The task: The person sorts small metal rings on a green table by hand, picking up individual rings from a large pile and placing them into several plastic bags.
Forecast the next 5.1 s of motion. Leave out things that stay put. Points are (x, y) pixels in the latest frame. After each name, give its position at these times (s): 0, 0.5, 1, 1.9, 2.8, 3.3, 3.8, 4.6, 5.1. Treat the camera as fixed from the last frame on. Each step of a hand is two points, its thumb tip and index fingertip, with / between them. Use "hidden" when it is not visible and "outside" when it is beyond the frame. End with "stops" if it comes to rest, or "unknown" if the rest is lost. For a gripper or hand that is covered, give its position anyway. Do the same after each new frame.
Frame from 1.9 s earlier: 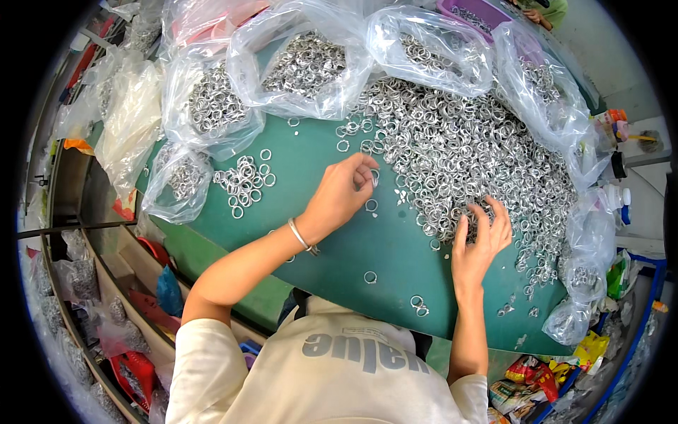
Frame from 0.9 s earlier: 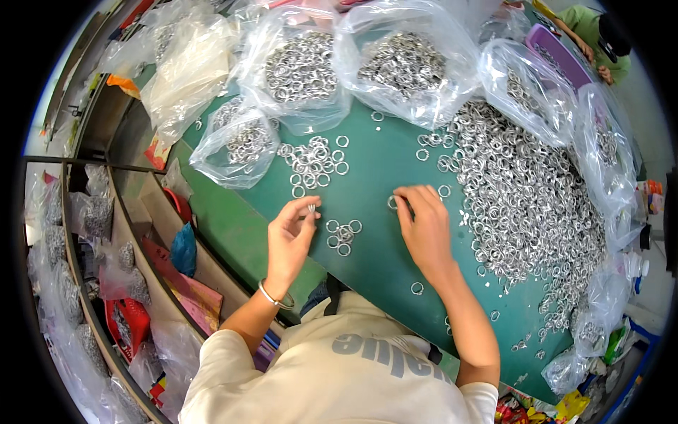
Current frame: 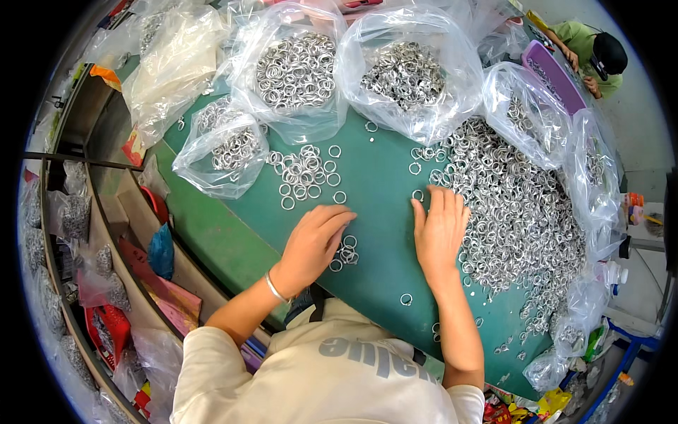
small handful of silver rings: hidden hidden (376, 231) (404, 277) (396, 283) (408, 291) (447, 309) (434, 310) (438, 304)
silver metal ring: (418, 196) (333, 192) (327, 197) stops
silver metal ring: hidden hidden (419, 196) (500, 365) (508, 371) stops
tangled clump of silver rings: (521, 355) (521, 355) (521, 355) (521, 355) (518, 353) (521, 346) (472, 321) (465, 322) (466, 318)
left hand: (342, 225)/(353, 210) (339, 243)/(348, 226) (368, 239)/(382, 225) (396, 282)/(410, 270) (389, 287)/(404, 279) (403, 297)/(416, 285) (454, 321)/(461, 309) (444, 322)/(452, 316) (448, 312)/(454, 304)
right hand: (417, 201)/(425, 195) (346, 197)/(343, 191) (422, 199)/(427, 196) (498, 364)/(496, 367) (508, 353)/(520, 352) (511, 346)/(513, 337) (456, 322)/(468, 311) (459, 314)/(464, 301) (457, 313)/(457, 304)

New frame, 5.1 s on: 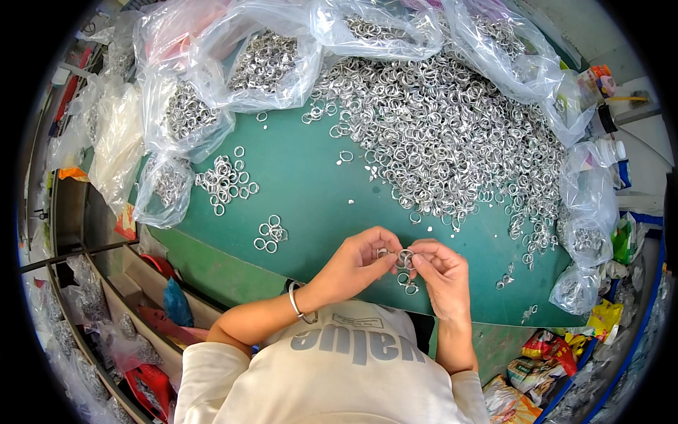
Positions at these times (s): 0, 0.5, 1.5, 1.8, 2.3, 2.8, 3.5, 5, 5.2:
small handful of silver rings: (382, 253) (374, 244) (379, 253) (380, 256) (380, 252) (374, 238) hidden (371, 268) (374, 265)
tangled clump of silver rings: (405, 258) (402, 247) (391, 264) (407, 260) (414, 260) (408, 270) (401, 261) (388, 271) (385, 264)
left hand: (397, 258)/(403, 249) (392, 246)/(399, 237) (381, 273)/(385, 263) (398, 269)/(407, 250) (402, 266)/(407, 249) (394, 246)/(398, 227) (402, 268)/(397, 273) (388, 282)/(387, 274) (385, 276)/(388, 263)
right hand: (413, 257)/(408, 248) (412, 254)/(408, 250) (400, 270)/(398, 260) (416, 260)/(416, 252) (419, 263)/(421, 255) (415, 267)/(416, 260) (420, 260)/(411, 252) (402, 270)/(398, 260) (399, 269)/(395, 259)

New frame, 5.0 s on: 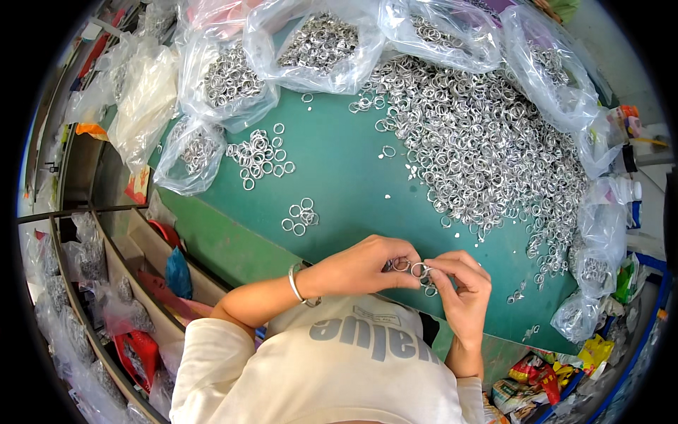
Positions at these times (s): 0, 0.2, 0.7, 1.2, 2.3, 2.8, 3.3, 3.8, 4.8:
small handful of silver rings: (399, 264) (402, 261) (403, 252) (382, 245) hidden hidden hidden hidden hidden
small cluster of silver rings: (300, 216) (300, 216) (300, 216) (300, 216) (313, 205) (330, 149) stops
silver metal ring: hidden hidden hidden hidden (364, 221) (364, 221) (361, 241) (352, 239) (332, 235)
silver metal ring: hidden hidden hidden hidden (375, 226) (378, 226) (378, 247) (361, 250) (344, 245)
silver metal ring: hidden hidden hidden hidden (374, 212) (374, 212) (374, 212) (374, 212) (394, 229)
left hand: (415, 281)/(413, 273) (411, 274)/(416, 262) (404, 263)/(413, 250) (390, 253)/(399, 235) (331, 218)/(326, 184) (351, 155)/(349, 131) (361, 244)/(367, 231) (365, 266)/(368, 238) (330, 161)/(326, 132)
right hand: (429, 271)/(427, 260) (426, 269)/(424, 259) (428, 260)/(428, 247) (408, 250)/(408, 241) (384, 223)/(384, 207) (392, 242)/(392, 224) (388, 256)/(385, 247) (367, 259)/(366, 241) (394, 234)/(395, 221)

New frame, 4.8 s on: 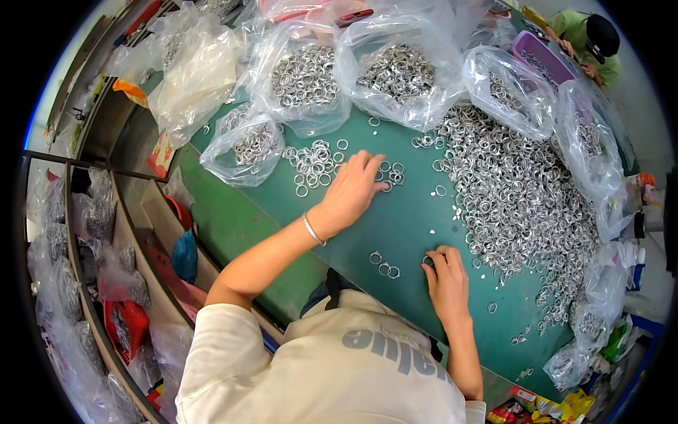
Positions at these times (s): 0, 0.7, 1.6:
silver metal ring: (428, 261) (449, 285) hidden
left hand: (382, 186)/(384, 158) (368, 128)/(368, 123) (469, 318)/(467, 317)
right hand: (426, 265)/(431, 254) (450, 282)/(450, 279) (474, 320)/(477, 316)

